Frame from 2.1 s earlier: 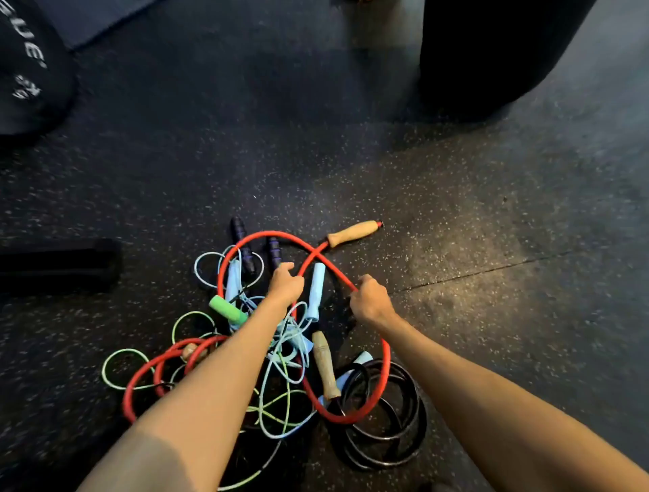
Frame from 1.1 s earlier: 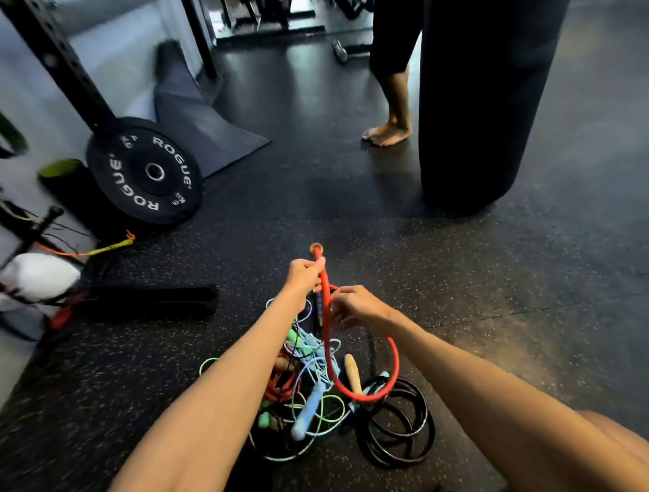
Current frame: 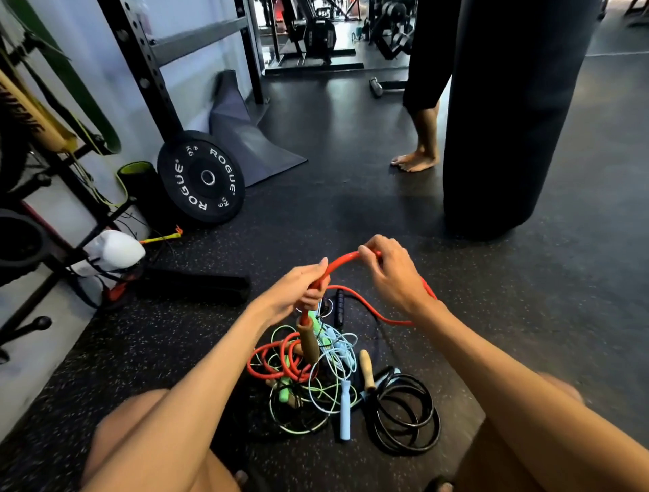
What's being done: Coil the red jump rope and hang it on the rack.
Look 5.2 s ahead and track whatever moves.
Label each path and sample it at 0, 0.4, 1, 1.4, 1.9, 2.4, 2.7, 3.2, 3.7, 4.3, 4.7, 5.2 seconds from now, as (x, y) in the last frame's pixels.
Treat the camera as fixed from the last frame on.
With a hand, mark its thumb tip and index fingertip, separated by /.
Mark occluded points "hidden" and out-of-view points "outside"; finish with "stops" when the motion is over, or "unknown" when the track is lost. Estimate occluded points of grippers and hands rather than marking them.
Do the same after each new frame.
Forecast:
red jump rope with wooden handles: (335, 266) (327, 251) (329, 226) (292, 276) (297, 307) (298, 285) (296, 270) (306, 285) (291, 276) (291, 297) (309, 297) (298, 280)
left hand: (329, 259)/(324, 288) (321, 250)/(319, 279) (278, 221)/(290, 223) (274, 230)/(278, 238) (294, 276)/(283, 289) (283, 275)/(282, 287) (299, 261)/(310, 288) (284, 216)/(303, 241) (230, 195)/(250, 206) (280, 228)/(279, 240) (313, 274)/(303, 292) (288, 257)/(286, 286)
right hand: (359, 250)/(366, 258) (368, 235)/(375, 242) (355, 288)/(364, 281) (326, 286)/(329, 293) (317, 311)/(322, 302) (335, 271)/(340, 281) (344, 241)/(343, 269) (338, 249)/(321, 287) (304, 313)/(316, 325) (318, 312)/(326, 310) (319, 288)/(329, 298) (348, 300)/(357, 293)

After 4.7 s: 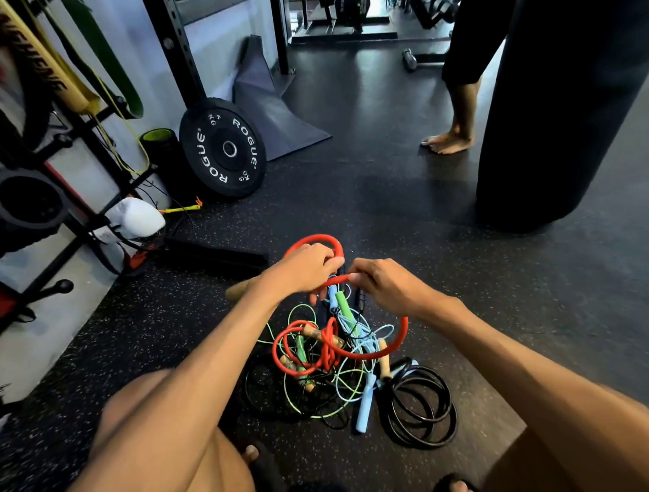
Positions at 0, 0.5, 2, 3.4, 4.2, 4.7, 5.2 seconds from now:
red jump rope with wooden handles: (335, 282) (323, 262) (321, 217) (342, 255) (337, 246) (337, 242) (325, 259)
left hand: (340, 258)/(327, 276) (314, 237)/(311, 269) (296, 194)/(310, 221) (307, 200)/(323, 239) (297, 165)/(330, 185) (287, 154)/(302, 165) (307, 175)/(298, 178)
right hand: (346, 273)/(356, 284) (376, 288)/(385, 282) (408, 210)/(407, 227) (409, 201)/(421, 224) (332, 295)/(329, 304) (339, 278)/(348, 299) (342, 277)/(353, 290)

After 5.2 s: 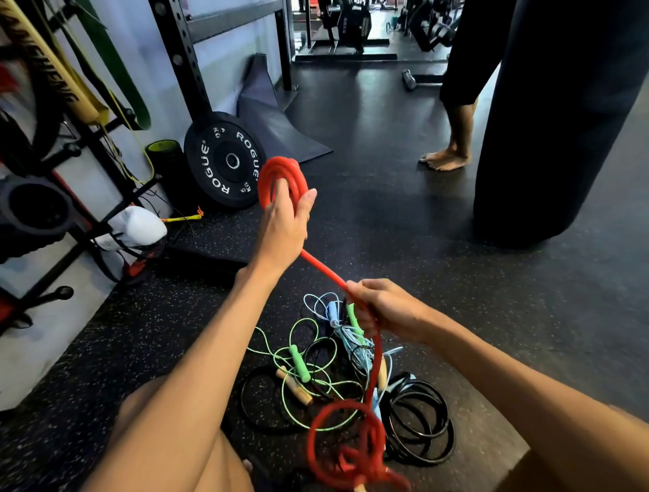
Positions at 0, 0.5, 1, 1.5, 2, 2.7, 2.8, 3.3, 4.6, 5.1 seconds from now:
red jump rope with wooden handles: (327, 271) (328, 282) (356, 275) (374, 308) (357, 290) (342, 249) (342, 249) (358, 279) (351, 301) (360, 305)
left hand: (311, 189)/(301, 191) (312, 208)/(298, 209) (343, 256)/(335, 272) (377, 252)/(358, 291) (324, 208)/(327, 245) (266, 214)/(268, 232) (279, 220)/(280, 239) (343, 236)/(343, 280) (363, 261)/(349, 313) (366, 271)/(346, 309)
right hand: (343, 288)/(353, 302) (353, 291)/(364, 304) (376, 254)/(382, 280) (389, 237)/(388, 249) (383, 301)/(370, 309) (413, 239)/(405, 255) (415, 234)/(406, 251) (413, 230)/(406, 247) (358, 298)/(352, 252) (359, 311)/(363, 282)

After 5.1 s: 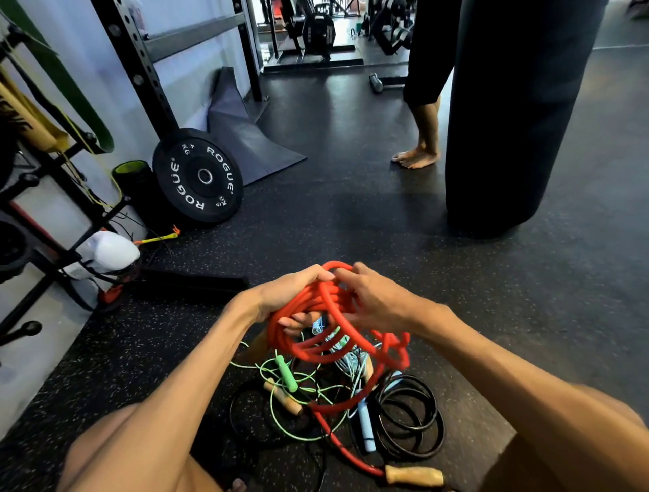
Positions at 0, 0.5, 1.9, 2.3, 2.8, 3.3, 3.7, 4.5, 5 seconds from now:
red jump rope with wooden handles: (330, 309) (337, 318) (335, 323) (318, 308) (314, 299) (284, 261) (299, 269) (336, 310) (345, 309)
left hand: (332, 275)/(313, 316) (308, 260)/(325, 275) (333, 274)/(323, 272) (301, 248)/(295, 260) (285, 239)/(285, 253) (222, 217)/(226, 234) (219, 233)/(224, 248) (317, 252)/(336, 288) (338, 273)/(348, 288)
right hand: (329, 315)/(332, 287) (354, 272)/(356, 263) (339, 273)/(341, 262) (361, 253)/(371, 268) (337, 299)/(332, 303) (336, 267)/(338, 280) (365, 258)/(377, 288) (380, 253)/(405, 284) (366, 256)/(369, 286)

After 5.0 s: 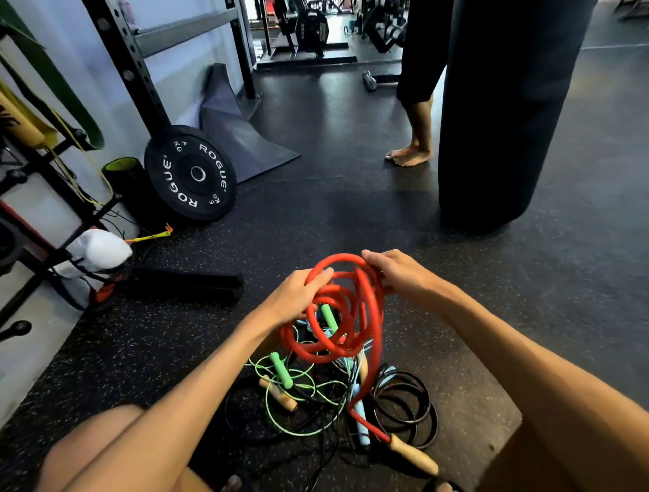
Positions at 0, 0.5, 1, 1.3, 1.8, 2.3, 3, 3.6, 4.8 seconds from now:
red jump rope with wooden handles: (340, 304) (340, 300) (345, 300) (342, 296) (358, 308) (356, 306) (361, 319) (344, 334) (297, 294)
left hand: (332, 269)/(342, 283) (325, 263)/(340, 276) (327, 261)/(339, 270) (327, 257)/(337, 271) (358, 279)/(348, 256) (323, 289)/(329, 268) (308, 251)/(328, 264) (334, 263)/(340, 293) (259, 212)/(264, 241)
right hand: (360, 251)/(363, 281) (364, 285)/(366, 272) (356, 302)/(362, 276) (352, 298)/(362, 269) (353, 287)/(366, 265) (360, 287)/(370, 261) (375, 265)/(377, 247) (345, 276)/(343, 258) (322, 295)/(324, 292)

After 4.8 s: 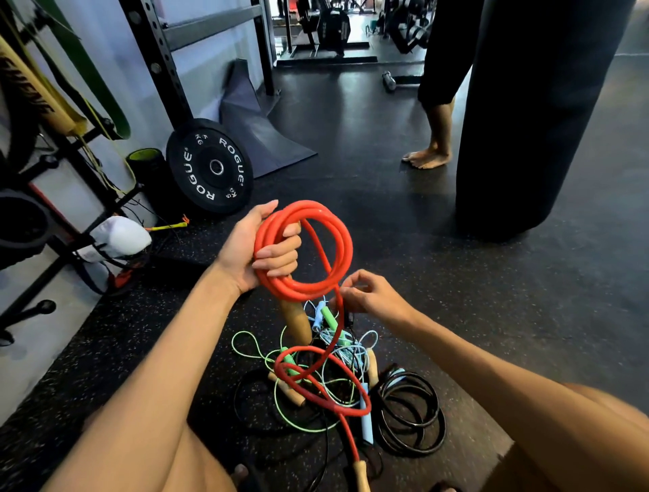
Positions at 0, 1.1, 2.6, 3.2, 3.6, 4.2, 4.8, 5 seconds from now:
red jump rope with wooden handles: (316, 289) (314, 263) (350, 319) (340, 308) (334, 311) stops
left hand: (284, 206)/(289, 234) (273, 196)/(296, 215) (353, 282)/(349, 313) (328, 263)/(324, 291) (321, 265)/(317, 291) (339, 274)/(322, 295) (328, 238)/(328, 278) (320, 228)/(322, 263)
right hand: (339, 292)/(342, 289) (362, 275)/(365, 295) (374, 304)/(387, 289) (374, 293)/(391, 290) (370, 287)/(387, 284) (368, 285)/(373, 285) (371, 246)/(365, 268) (363, 250)/(365, 253)

